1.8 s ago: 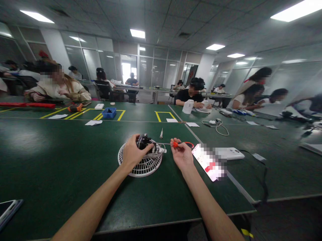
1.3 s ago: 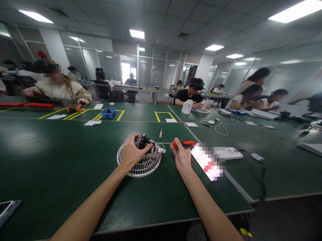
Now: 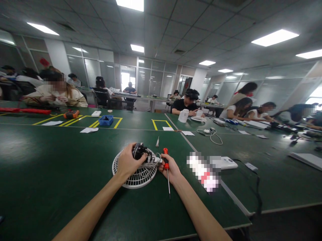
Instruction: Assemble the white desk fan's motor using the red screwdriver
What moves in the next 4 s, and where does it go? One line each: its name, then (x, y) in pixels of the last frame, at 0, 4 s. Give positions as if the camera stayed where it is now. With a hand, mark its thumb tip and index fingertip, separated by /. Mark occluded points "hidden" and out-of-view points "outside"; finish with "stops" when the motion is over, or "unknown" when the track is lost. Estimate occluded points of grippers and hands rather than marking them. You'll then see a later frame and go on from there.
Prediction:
white fan grille with motor: (136, 166) (45, 164)
red screwdriver: (167, 165) (167, 153)
right hand: (160, 154)/(163, 158) (167, 157)/(165, 148)

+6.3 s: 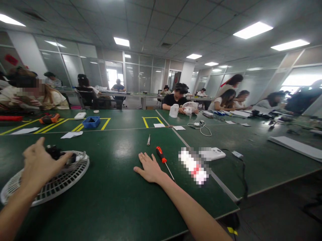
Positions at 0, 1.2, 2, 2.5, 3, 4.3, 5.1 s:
white fan grille with motor: hidden (111, 162) (126, 163) stops
red screwdriver: (164, 160) (164, 160) (164, 160) (164, 160) (164, 160) (164, 160) (152, 157)
right hand: (133, 168)/(137, 154) (147, 155)/(144, 147) (143, 154)/(138, 150) (140, 158)/(134, 156) (136, 163)/(130, 164) (157, 147)/(157, 139) (160, 147)/(160, 142)

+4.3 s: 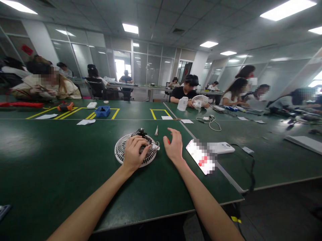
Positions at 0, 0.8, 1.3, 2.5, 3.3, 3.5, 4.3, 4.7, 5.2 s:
left hand: (149, 145)/(147, 145) (147, 145)/(145, 146) (145, 143)/(143, 143) (150, 149)/(145, 151) (150, 148)/(145, 150) (149, 148)/(144, 149) (146, 146)/(140, 147) (147, 145)/(141, 146) (142, 140)/(139, 135)
right hand: (166, 137)/(166, 130) (169, 137)/(169, 132) (169, 132)/(174, 135) (175, 135)/(177, 132) (172, 130)/(177, 133) (171, 130)/(176, 133) (170, 133)/(172, 133) (169, 135)/(172, 133) (174, 134)/(177, 135)

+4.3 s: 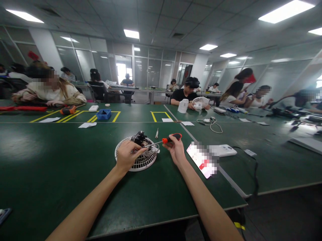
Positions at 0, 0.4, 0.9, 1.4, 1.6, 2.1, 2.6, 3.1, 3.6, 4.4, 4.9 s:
left hand: (146, 149)/(139, 151) (147, 148)/(141, 150) (141, 143)/(139, 139) (143, 143)/(135, 135) (143, 143)/(134, 136) stops
right hand: (170, 135)/(172, 136) (169, 138)/(172, 135) (174, 136)/(177, 138) (176, 138)/(179, 139) (176, 139)/(180, 140) (173, 137)/(177, 140) (174, 136)/(176, 140) (173, 138)/(175, 141) (171, 136)/(173, 141) (170, 140)/(174, 137) (169, 135)/(172, 140)

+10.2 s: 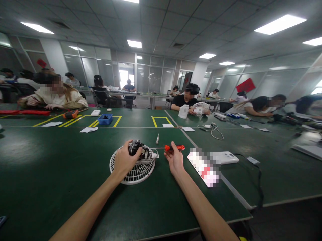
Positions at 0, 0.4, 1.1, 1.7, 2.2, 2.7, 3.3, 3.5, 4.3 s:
right hand: (170, 141)/(172, 146) (168, 144)/(172, 146) (165, 143)/(170, 147) (165, 144)/(171, 145) (166, 145)/(172, 143) (165, 145)/(170, 145) (167, 143)/(170, 146) (167, 144)/(171, 146) (166, 146)/(171, 145)

